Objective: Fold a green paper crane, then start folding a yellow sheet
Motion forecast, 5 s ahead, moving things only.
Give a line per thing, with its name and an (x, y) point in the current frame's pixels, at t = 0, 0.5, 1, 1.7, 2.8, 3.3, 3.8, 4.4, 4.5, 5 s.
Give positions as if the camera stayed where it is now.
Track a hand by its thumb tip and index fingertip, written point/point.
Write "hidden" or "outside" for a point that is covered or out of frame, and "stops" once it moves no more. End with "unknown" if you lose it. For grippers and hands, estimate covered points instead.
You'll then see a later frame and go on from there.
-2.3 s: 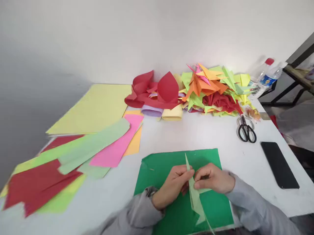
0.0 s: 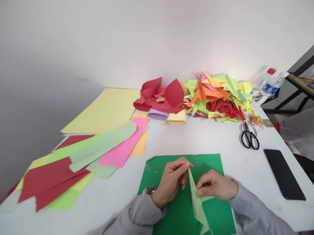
light green paper crane: (197, 198) (196, 199) (198, 184) (201, 186) (201, 180) (202, 179) (202, 177) (202, 177) (203, 178) (205, 172)
left hand: (191, 163)/(192, 170) (185, 155)/(189, 161) (202, 179)/(190, 186) (202, 186)/(189, 193) (204, 181)/(193, 197) (203, 178)/(199, 193) (202, 178)/(201, 193) (202, 178)/(200, 192) (202, 179)/(201, 193) (203, 178)/(189, 191)
right hand: (196, 197)/(200, 198) (194, 200)/(198, 201) (198, 176)/(200, 180) (197, 181)/(198, 180) (203, 176)/(200, 177) (200, 172)/(205, 177) (199, 178)/(201, 185) (199, 181)/(200, 182) (198, 181)/(200, 183) (200, 172)/(204, 175)

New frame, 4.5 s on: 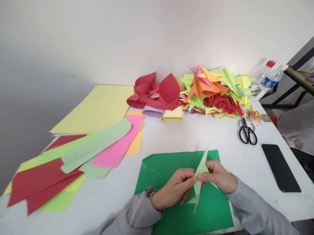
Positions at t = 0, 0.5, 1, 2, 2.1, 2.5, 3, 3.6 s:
light green paper crane: (200, 175) (202, 169) (203, 166) (205, 161) (205, 161) (206, 161) (205, 160) (204, 165)
left hand: (200, 177)/(198, 189) (200, 175)/(187, 189) (200, 181)/(192, 184) (197, 177)/(192, 181) (196, 178)/(191, 179) (192, 173)/(193, 177) (182, 166)/(193, 169) (179, 166)/(185, 168)
right hand: (196, 179)/(197, 180) (198, 169)/(202, 172) (199, 166)/(205, 171) (204, 158)/(208, 165) (204, 156)/(209, 165) (204, 157)/(208, 165) (203, 157)/(208, 166) (208, 162)/(206, 164)

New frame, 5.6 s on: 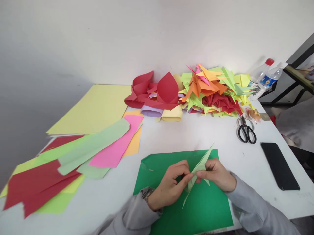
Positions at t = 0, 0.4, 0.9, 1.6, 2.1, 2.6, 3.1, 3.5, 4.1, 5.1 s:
light green paper crane: (198, 172) (193, 181) (189, 179) (187, 174) (189, 171) (190, 170) (190, 169) (190, 176) (190, 181) (190, 186)
left hand: (193, 173)/(189, 185) (197, 176)/(185, 185) (193, 169)/(190, 181) (192, 166)/(188, 174) (193, 166)/(191, 172) (196, 172)/(195, 172) (191, 163)/(194, 169) (190, 165)/(187, 179) (189, 164)/(191, 172) (182, 155)/(182, 166)

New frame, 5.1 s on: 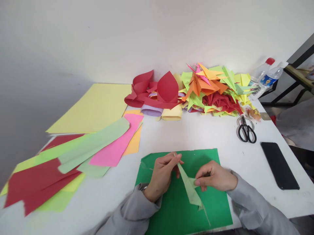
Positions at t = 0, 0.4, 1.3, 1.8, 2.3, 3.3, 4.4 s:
light green paper crane: (190, 185) (190, 185) (189, 165) (192, 164) (189, 164) (193, 164) (193, 164)
left hand: (182, 154)/(182, 165) (181, 152)/(183, 164) (189, 162)/(190, 168) (191, 165)/(196, 163) (187, 160)/(194, 158) (194, 168)/(195, 170) (195, 168)/(197, 157)
right hand: (192, 185)/(195, 187) (193, 183)/(195, 185) (200, 159)/(199, 167) (206, 157)/(203, 157) (206, 167)/(202, 152) (199, 164)/(197, 163) (199, 166)/(196, 167)

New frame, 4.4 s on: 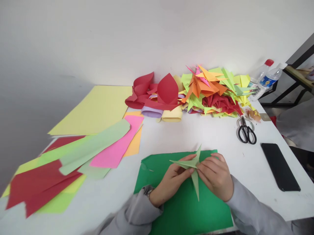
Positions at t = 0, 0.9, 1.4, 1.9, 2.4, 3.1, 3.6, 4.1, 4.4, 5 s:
light green paper crane: (193, 165) (187, 161) (189, 165) (195, 163) (194, 186) (190, 162) (194, 138) (199, 141) (200, 142) (202, 144)
left hand: (195, 169)/(197, 159) (182, 160)/(185, 153) (183, 163)/(187, 156) (189, 172)/(192, 156) (197, 211)/(206, 193) (200, 170)/(192, 174) (203, 147)/(193, 153) (203, 145)/(198, 160) (203, 145)/(202, 156) (204, 147)/(205, 158)
right hand: (199, 167)/(196, 168) (215, 157)/(211, 151) (197, 174)/(198, 171) (205, 162)/(203, 158) (202, 181)/(200, 180) (205, 158)/(197, 157) (201, 141)/(195, 141) (198, 143)/(197, 143) (203, 139)/(200, 146) (203, 143)/(202, 149)

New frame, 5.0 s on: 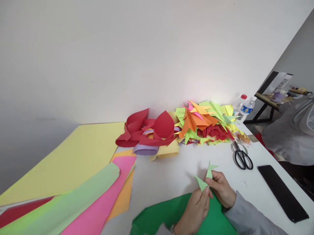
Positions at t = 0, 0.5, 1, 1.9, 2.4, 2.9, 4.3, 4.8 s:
light green paper crane: (206, 181) (205, 180) (204, 181) (202, 185) (205, 185) (204, 186) (175, 174) (174, 172)
black scissors: (240, 155) (240, 155) (240, 155) (240, 155) (240, 155) (240, 155) (241, 148) (213, 198)
right hand: (207, 180)/(207, 187) (205, 181)/(206, 187) (209, 172)/(207, 181) (207, 185)/(201, 178) (206, 185)/(202, 181) (208, 188)/(201, 182) (240, 154)/(243, 148) (223, 222)/(204, 191)

